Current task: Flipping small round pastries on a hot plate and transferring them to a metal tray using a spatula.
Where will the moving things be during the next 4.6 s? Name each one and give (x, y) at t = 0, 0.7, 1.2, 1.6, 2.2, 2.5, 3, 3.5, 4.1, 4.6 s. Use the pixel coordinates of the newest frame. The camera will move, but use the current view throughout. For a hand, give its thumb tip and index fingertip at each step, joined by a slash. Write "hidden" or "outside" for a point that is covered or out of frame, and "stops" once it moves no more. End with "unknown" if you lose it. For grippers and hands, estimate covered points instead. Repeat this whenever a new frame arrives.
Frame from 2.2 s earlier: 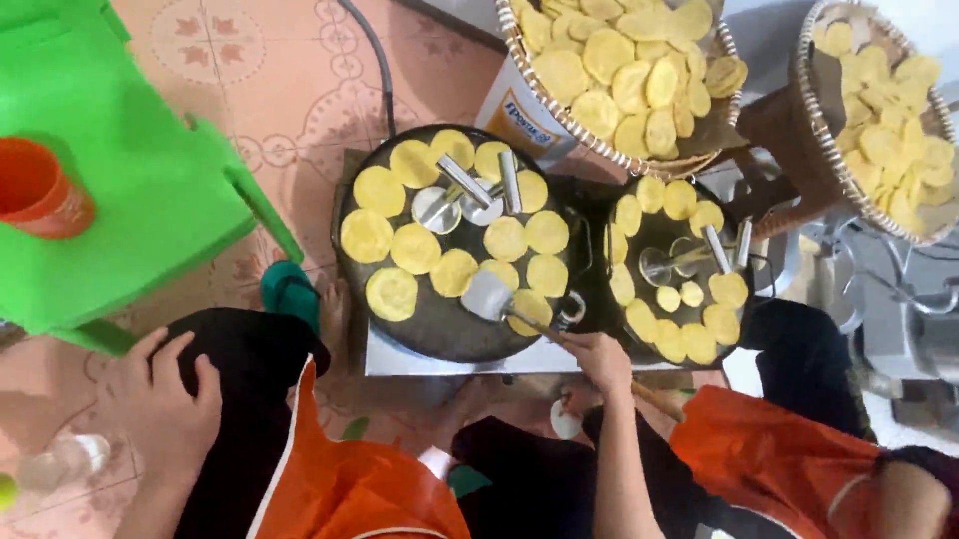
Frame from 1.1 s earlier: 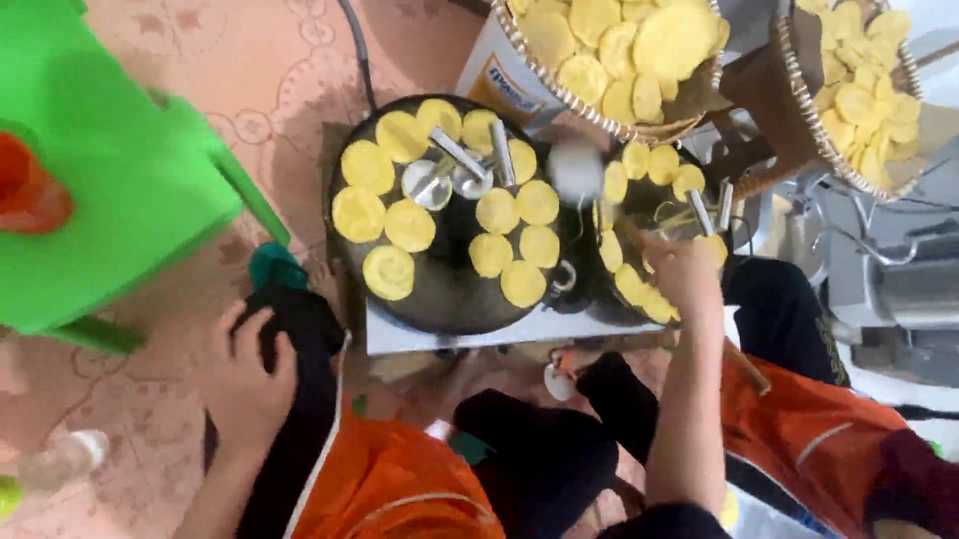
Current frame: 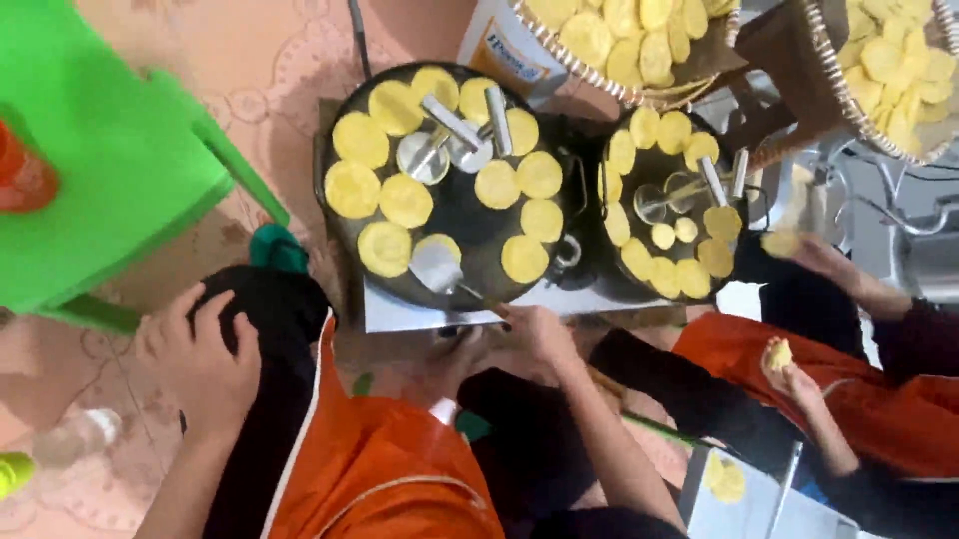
metal spatula with wooden handle: (494, 307) (500, 333) (488, 323) (547, 304) (538, 332) (539, 269) (533, 323) (556, 266) (562, 280) (543, 255)
round yellow pastry: (436, 252) (431, 269) (422, 277) stops
round yellow pastry: (524, 258) (524, 258) (524, 258) (480, 253) (474, 196) (459, 206) (482, 284) (473, 280) stops
round yellow pastry: (541, 220) (541, 220) (541, 220) (541, 220) (541, 220) (541, 220) (541, 220) (545, 219) (518, 228) (513, 259)
left hand: (233, 310)/(227, 296) (218, 311)/(207, 290) (213, 313)/(205, 294) (207, 310)/(200, 293) (204, 313)/(196, 294) (220, 309)/(213, 290) (194, 318)/(189, 301) (210, 320)/(207, 301) (230, 305)/(227, 289) (237, 303)/(235, 286)
right hand: (503, 338)/(495, 304) (525, 370)/(513, 339) (489, 357)/(495, 340) (564, 322)/(555, 294) (555, 356)/(544, 333) (553, 302)/(540, 268) (565, 356)/(555, 338) (565, 306)/(557, 275) (569, 307)/(564, 277) (552, 263)/(546, 268)

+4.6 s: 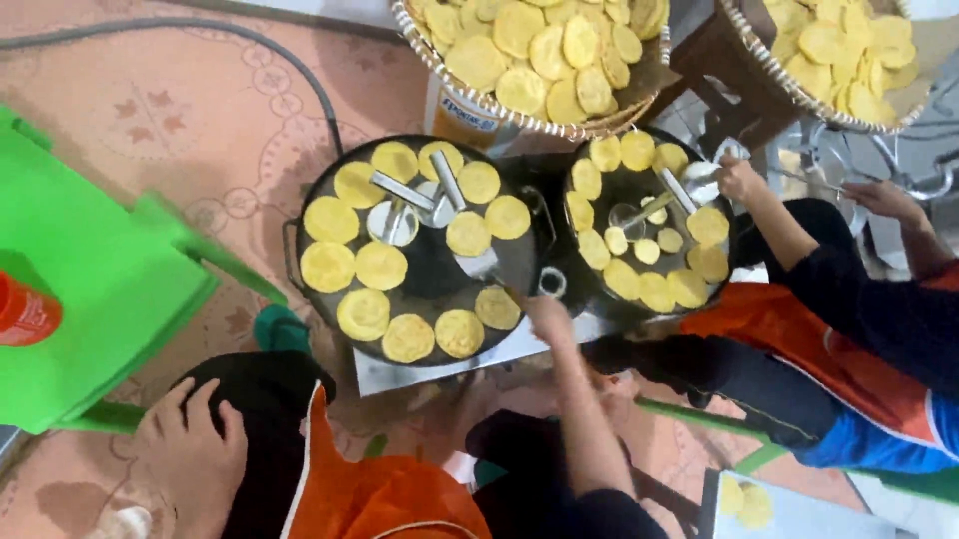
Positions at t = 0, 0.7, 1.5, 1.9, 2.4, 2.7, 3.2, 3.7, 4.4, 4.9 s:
metal spatula with wooden handle: (517, 296) (488, 303) (461, 294) (503, 325) (476, 306) (496, 313) (512, 328) (526, 288) (527, 305) (529, 283)
round yellow pastry: (381, 265) (381, 265) (397, 260) (442, 261) (425, 287) (425, 287) (425, 287) (425, 287) (458, 240) hidden
left hand: (216, 401)/(213, 386) (215, 406)/(207, 392) (203, 417)/(191, 401) (194, 413)/(187, 397) (229, 393)/(227, 377) (399, 235)/(405, 199) (395, 213)/(418, 186) (260, 326)/(209, 286) (205, 388)/(156, 368) (196, 397)/(146, 381)
right hand: (526, 303)/(524, 308) (509, 314)/(494, 311) (494, 321)/(481, 307) (515, 353)/(510, 332) (482, 359)/(484, 330) (513, 348)/(512, 322) (534, 359)/(531, 339) (543, 303)/(534, 304) (558, 323)/(553, 325) (543, 288)/(547, 308)

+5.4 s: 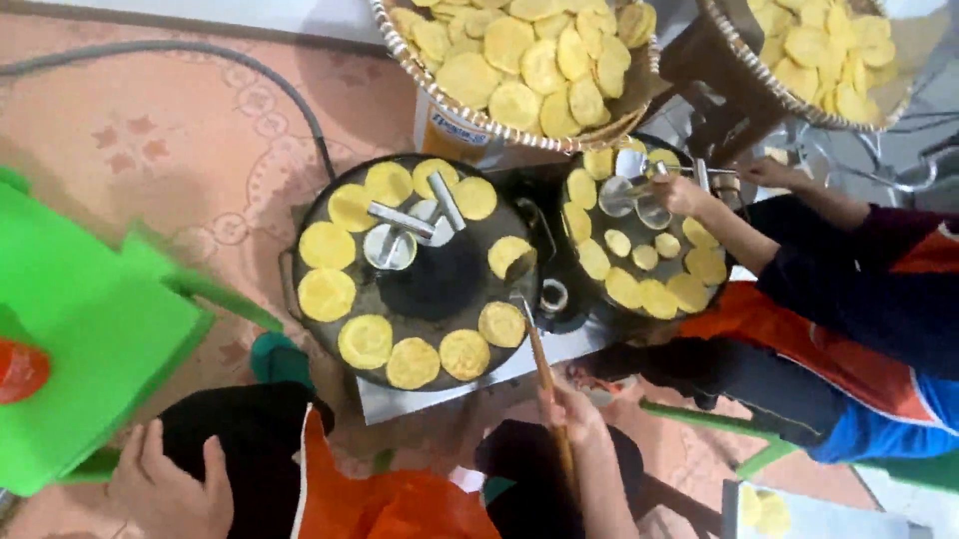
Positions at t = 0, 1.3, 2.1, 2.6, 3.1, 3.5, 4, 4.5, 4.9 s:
metal spatula with wooden handle: (538, 352) (523, 293) (507, 320) (479, 306) (467, 317) (461, 315) (475, 319) (522, 256) (523, 243)
round steel press with T-handle: (394, 237) (394, 237) (405, 225) (391, 267) (391, 273) (375, 258) (250, 314) (266, 297) (253, 279)
round yellow pastry: (511, 258) (508, 277) stops
round yellow pastry: (475, 198) (507, 210) (502, 233) stops
round yellow pastry: hidden hidden hidden hidden hidden (387, 285) (414, 264) (476, 186) (469, 194)
left hand: (207, 432)/(153, 419) (252, 407)/(215, 389) (404, 235)/(413, 216) (376, 275)/(386, 276) (382, 282)/(384, 287) (356, 279)/(355, 275) (230, 353)/(215, 354) (247, 325)/(230, 324) (233, 309)/(212, 312)
right hand: (550, 368)/(544, 374) (531, 302)/(522, 292) (526, 345)/(522, 330) (490, 334)/(488, 318) (480, 339)/(479, 326) (485, 338)/(479, 322) (499, 347)/(506, 350) (538, 285)/(525, 254) (542, 272)/(528, 249)

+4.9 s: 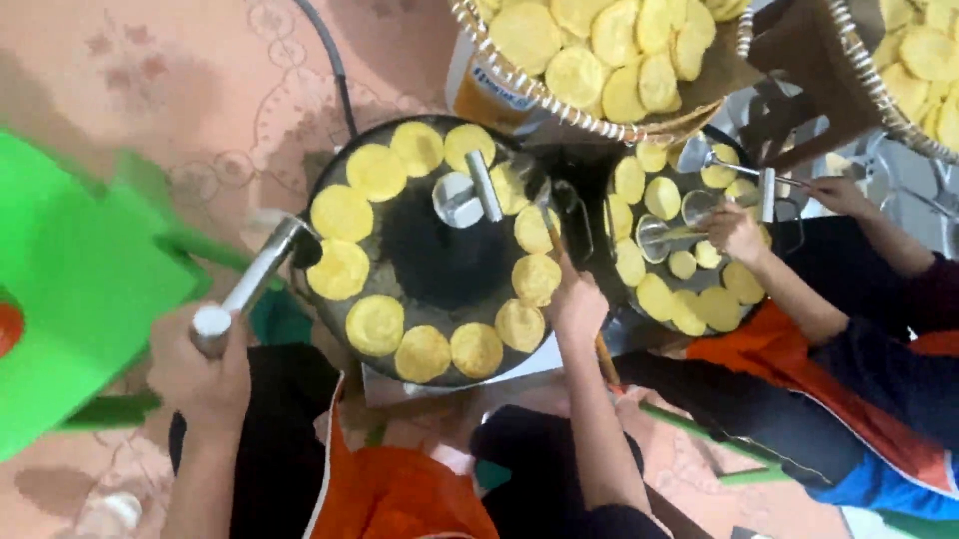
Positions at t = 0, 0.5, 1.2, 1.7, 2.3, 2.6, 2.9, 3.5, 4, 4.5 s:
metal spatula with wooden handle: (559, 252) (486, 344) (448, 380) (456, 378) (434, 311) (435, 333) (457, 305) (422, 302) (424, 247) (436, 252)
round steel press with T-handle: (258, 273) (251, 292) (213, 306) (210, 300) (204, 291) (194, 291) (193, 293) (195, 292) (216, 291) (213, 285)
round yellow pastry: (342, 214) (342, 214) (342, 214) (342, 214) (342, 214) (342, 214) (342, 214) (332, 236) stops
round yellow pastry: (376, 172) (376, 172) (376, 172) (376, 172) (376, 172) (376, 172) (376, 172) (376, 172) (373, 176) (363, 197)
left hand: (232, 313)/(208, 312) (226, 330)/(204, 334) (200, 344)/(185, 345) (195, 342)/(173, 342) (199, 326)/(175, 331) (184, 322)/(159, 328) (190, 324)/(168, 331) (187, 321)/(168, 328) (201, 321)/(179, 328) (200, 314)/(177, 323)
right hand: (575, 287)/(563, 259) (509, 364)/(506, 348) (486, 420)/(466, 400) (494, 408)/(479, 385) (460, 335)/(457, 319) (465, 369)/(449, 348) (482, 346)/(478, 326) (442, 327)/(430, 306) (441, 271)/(441, 257) (458, 290)/(460, 273)

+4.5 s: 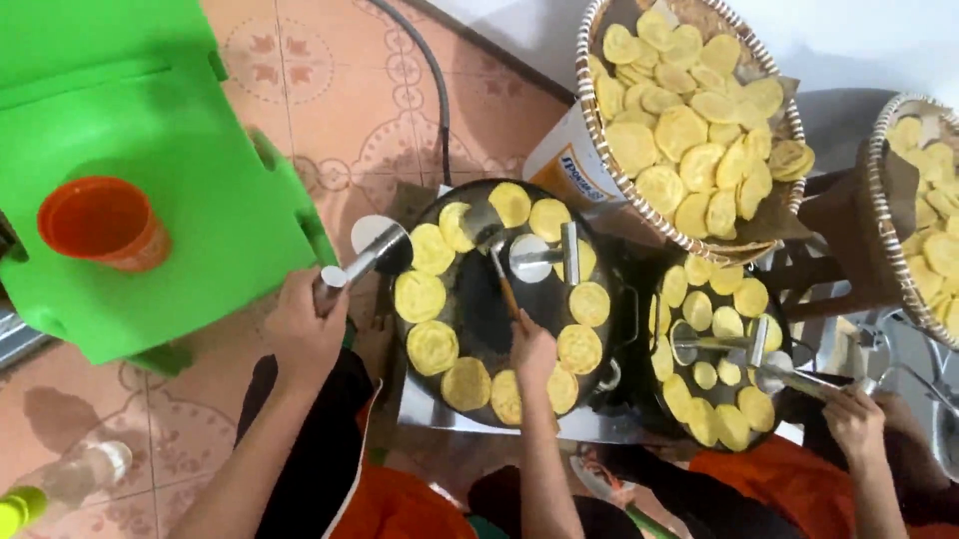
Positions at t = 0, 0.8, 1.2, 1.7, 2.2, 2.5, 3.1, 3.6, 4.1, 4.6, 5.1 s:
metal spatula with wooden handle: (506, 290) (525, 268) (535, 269) (595, 448) (623, 344) (597, 333) (590, 339) (592, 346) (585, 351) (571, 370) (559, 442)
round steel press with T-handle: (366, 258) (376, 262) (384, 264) (491, 304) stops
round steel press with T-handle: (548, 256) (548, 256) (548, 256) (548, 256) (552, 263) (533, 268) (545, 276) (544, 280) (539, 276) (513, 226) (419, 255)
round yellow pastry: hidden hidden hidden hidden hidden hidden hidden hidden hidden (559, 274) (521, 326)
left hand: (341, 278)/(324, 279) (352, 280)/(335, 285) (358, 283)/(340, 283) (490, 294)/(492, 286) (562, 257)/(571, 254) (541, 254)/(553, 263) (536, 272)/(549, 282) (536, 271)/(552, 283) (531, 265)/(547, 275) (493, 247)/(502, 231) (397, 274)/(381, 269)
right hand: (518, 329)/(521, 315) (525, 304)/(532, 277) (533, 299)/(536, 281) (595, 500)/(596, 475) (623, 372)/(625, 342) (602, 364)/(600, 342) (594, 375)/(593, 356) (597, 382)/(594, 363) (592, 381)/(585, 364) (582, 394)/(579, 396) (577, 473)/(573, 443)

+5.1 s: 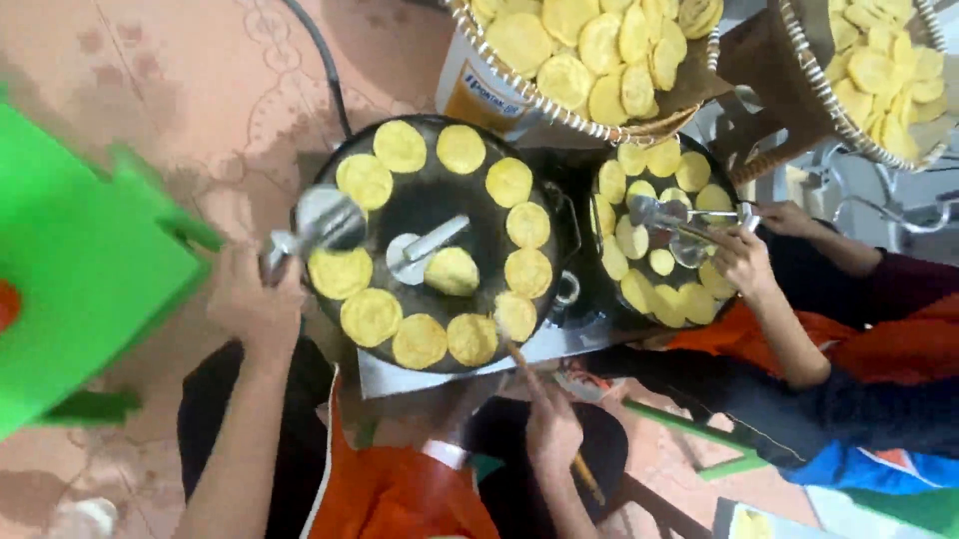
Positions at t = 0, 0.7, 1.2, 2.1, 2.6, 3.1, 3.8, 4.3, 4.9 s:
metal spatula with wooden handle: (524, 371) (529, 275) (498, 219) (509, 254) (521, 259) (569, 273) (600, 368) (585, 394) (567, 381)
round steel press with T-handle: (418, 252) (418, 252) (418, 252) (418, 252) (418, 252) (418, 252) (418, 252) (429, 231) (413, 235)
round steel press with T-handle: (315, 229) (336, 215) (341, 209) (352, 216) (352, 215) (353, 221) (451, 198) stops
round yellow pastry: (527, 273) (527, 273) (527, 273) (527, 273) (527, 273) (527, 273) (527, 273) (524, 320) (527, 295)
round yellow pastry: (509, 183) (509, 183) (509, 183) (509, 183) (481, 185) (517, 202) stops
round yellow pastry: (460, 148) (460, 148) (474, 129) (473, 157) stops
round yellow pastry: (451, 271) (450, 296) stops
left hand: (290, 256)/(267, 256) (306, 227)/(284, 241) (310, 226)/(284, 238) (320, 235)/(299, 257) (321, 230)/(302, 249) (330, 233)/(308, 245) (470, 200)/(465, 171) (419, 231)/(434, 205) (238, 383)/(220, 368)
right hand: (549, 395)/(538, 368) (547, 315)/(546, 299) (496, 257)/(500, 235) (515, 271)/(519, 274) (527, 292)/(530, 275) (582, 299)/(580, 289) (609, 422)/(616, 400) (608, 432)/(605, 409) (587, 405)/(583, 407)

